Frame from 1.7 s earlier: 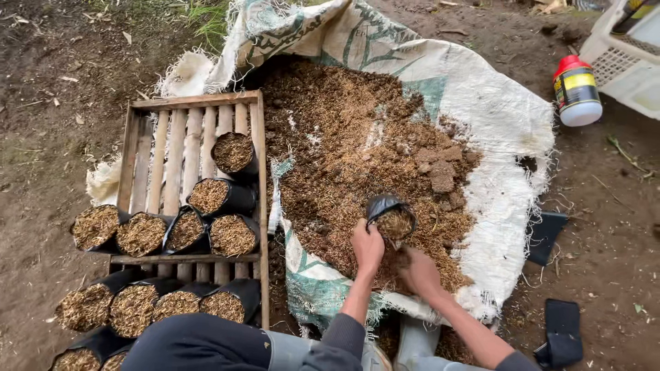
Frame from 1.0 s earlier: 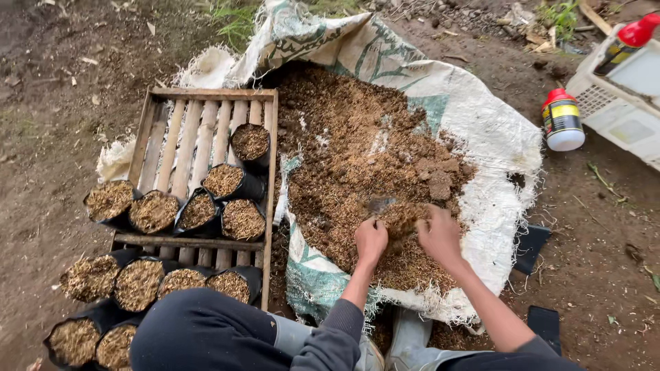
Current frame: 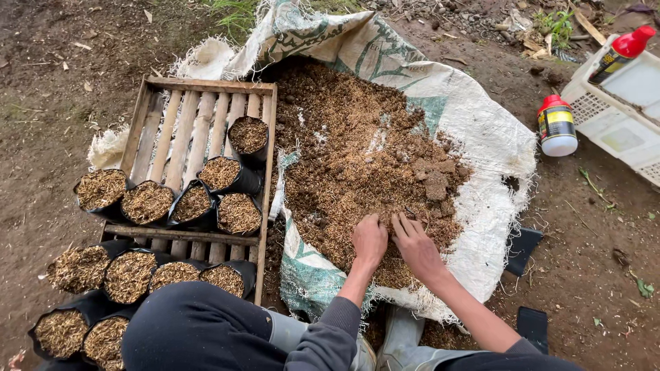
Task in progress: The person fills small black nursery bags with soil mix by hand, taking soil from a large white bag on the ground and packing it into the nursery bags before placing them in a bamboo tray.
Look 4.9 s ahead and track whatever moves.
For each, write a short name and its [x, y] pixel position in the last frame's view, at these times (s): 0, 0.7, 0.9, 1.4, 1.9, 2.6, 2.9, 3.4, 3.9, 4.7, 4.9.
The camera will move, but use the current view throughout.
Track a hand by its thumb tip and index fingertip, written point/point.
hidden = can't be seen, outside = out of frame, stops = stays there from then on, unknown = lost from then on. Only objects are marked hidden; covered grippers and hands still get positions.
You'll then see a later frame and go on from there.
black nursery bag with soil mix: [394, 216] [395, 231] [395, 229] [399, 221] [402, 223] [400, 223] [393, 220] [393, 225] [392, 222] [397, 229] [399, 228]
left hand: [382, 229]/[382, 233] [386, 245]/[387, 253] [391, 245]/[396, 256] [387, 233]/[388, 246] [390, 232]/[387, 235] [388, 233]/[387, 241] [389, 239]/[387, 242] [387, 244]/[387, 241] [385, 244]/[387, 243] [394, 244]/[384, 238] [402, 244]/[378, 232]
right hand: [395, 236]/[392, 219] [400, 242]/[393, 229] [397, 245]/[398, 242] [400, 247]/[397, 241] [366, 267]/[369, 260] [429, 209]/[422, 204] [421, 211]/[418, 195] [399, 244]/[390, 235] [402, 245]/[391, 236] [406, 232]/[419, 224] [415, 231]/[422, 237]

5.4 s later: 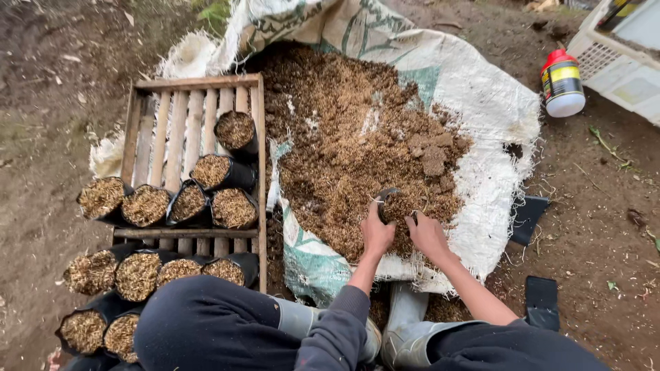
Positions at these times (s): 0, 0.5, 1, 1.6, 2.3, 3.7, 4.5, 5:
left hand: [398, 223]/[383, 199] [412, 206]/[385, 197] [415, 209]/[386, 196] [404, 201]/[386, 199] [392, 203]/[377, 200] [380, 223]/[382, 231] [385, 215]/[377, 203] [395, 206]/[380, 204]
right hand: [407, 219]/[416, 216] [416, 210]/[416, 207] [415, 205]/[413, 204] [407, 208]/[411, 199] [399, 204]/[408, 201] [389, 222]/[405, 196] [394, 207]/[400, 190] [392, 216]/[401, 193]

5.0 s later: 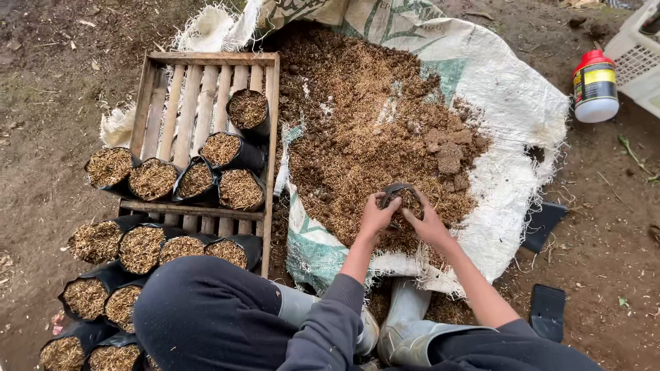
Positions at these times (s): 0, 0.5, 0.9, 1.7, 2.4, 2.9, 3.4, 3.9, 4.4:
left hand: [404, 200]/[388, 196] [400, 200]/[385, 193] [391, 194]/[387, 186] [396, 205]/[390, 194] [391, 203]/[386, 202] [398, 201]/[387, 194] [405, 196]/[390, 188] [404, 199]/[391, 188] [397, 207]/[390, 183]
right hand: [401, 210]/[412, 187] [406, 197]/[410, 185] [434, 203]/[427, 201] [344, 242]/[349, 226] [412, 195]/[413, 178] [411, 203]/[417, 189] [405, 194]/[410, 180] [407, 199]/[411, 183] [405, 205]/[415, 186]

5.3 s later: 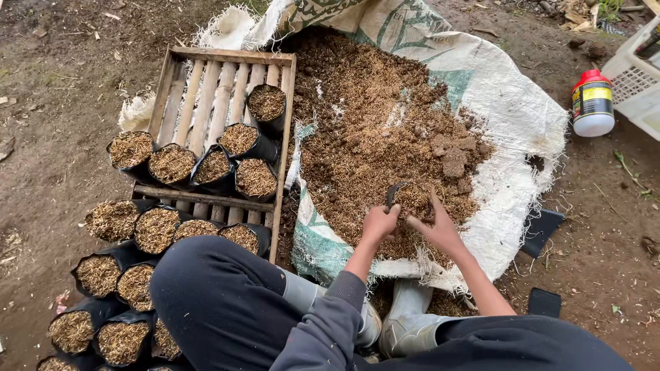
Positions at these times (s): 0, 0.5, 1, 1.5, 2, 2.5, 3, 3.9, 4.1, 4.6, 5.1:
black nursery bag with soil mix: [410, 201] [411, 199] [410, 197] [405, 198] [408, 200] [374, 160] [219, 67] [194, 127] [192, 128] [196, 132] [196, 132]
left hand: [399, 209]/[394, 218] [401, 217]/[397, 225] [404, 212]/[401, 222] [401, 214]/[400, 219] [397, 211]/[397, 221] [352, 168]/[356, 180] [206, 82]/[203, 71] [174, 135]/[175, 138] [176, 137]/[171, 138] [171, 131]/[162, 109] [187, 131]/[181, 128]
right hand: [407, 217]/[430, 188] [405, 212]/[423, 188] [411, 191]/[420, 185] [400, 193]/[418, 183] [428, 189]/[423, 186] [429, 207]/[416, 204] [425, 232]/[419, 229] [419, 234]/[416, 232] [420, 236]/[417, 233] [420, 234]/[418, 231] [404, 245]/[407, 228]

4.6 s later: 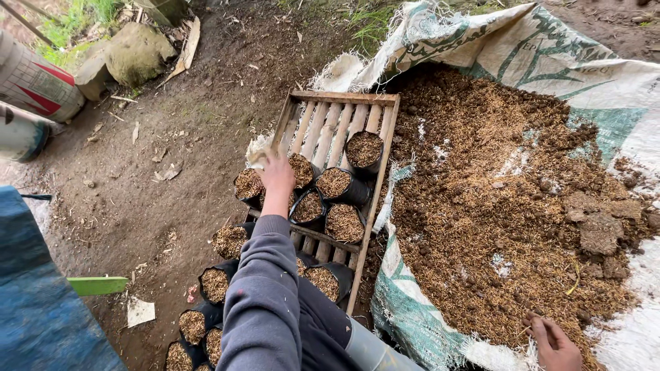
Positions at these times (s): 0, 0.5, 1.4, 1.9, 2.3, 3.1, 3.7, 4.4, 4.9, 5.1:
large white woven sack with green print: [536, 199] [536, 199] [541, 205] [565, 208] [537, 219] [527, 211] [528, 215] [519, 214] stops
left hand: [281, 172]/[277, 152] [293, 175]/[290, 170] [419, 244]/[424, 248] [426, 233]/[399, 233] [441, 266]/[406, 243] [448, 276]/[417, 247] [429, 272]/[416, 247] [489, 315]/[480, 274] [479, 325]/[467, 290] [478, 325]/[467, 290]
right hand: [534, 321]/[531, 315] [508, 331]/[515, 310] [543, 359]/[548, 345] [530, 330]/[530, 315] outside [643, 305]/outside outside outside outside outside

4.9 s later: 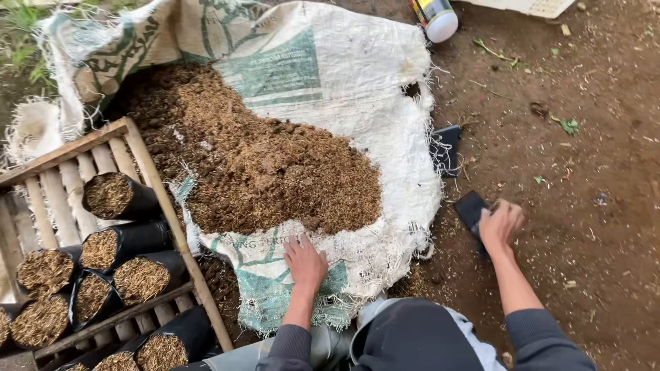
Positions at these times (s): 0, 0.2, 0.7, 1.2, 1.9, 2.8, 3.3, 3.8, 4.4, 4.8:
large white woven sack with green print: [278, 160] [278, 160] [278, 160] [278, 160] [278, 160] [278, 160] [278, 160] [275, 153] [269, 155] [262, 158]
flat empty black nursery bag: [445, 150] [445, 150] [445, 150] [445, 150] [434, 146] [301, 209] [400, 253] [493, 235] [484, 224] [488, 236]
flat empty black nursery bag: hidden hidden hidden hidden hidden hidden [437, 158] [437, 158] [437, 158] [423, 166]
left hand: [325, 254]/[302, 237] [324, 254]/[302, 237] [324, 228]/[310, 217] [320, 246]/[308, 236] [320, 244]/[313, 236] [312, 193]/[310, 185] [392, 245]/[394, 241] [382, 232]/[379, 235] [357, 218]/[354, 210] [320, 215]/[320, 217]
right hand: [483, 209]/[496, 203] [458, 159]/[474, 144] [490, 127]/[493, 126] [447, 139]/[453, 147] [436, 147]/[444, 144] [370, 161]/[365, 161] [404, 244]/[401, 249] [497, 234]/[516, 224] [493, 222]/[508, 209] [422, 176]/[426, 177]

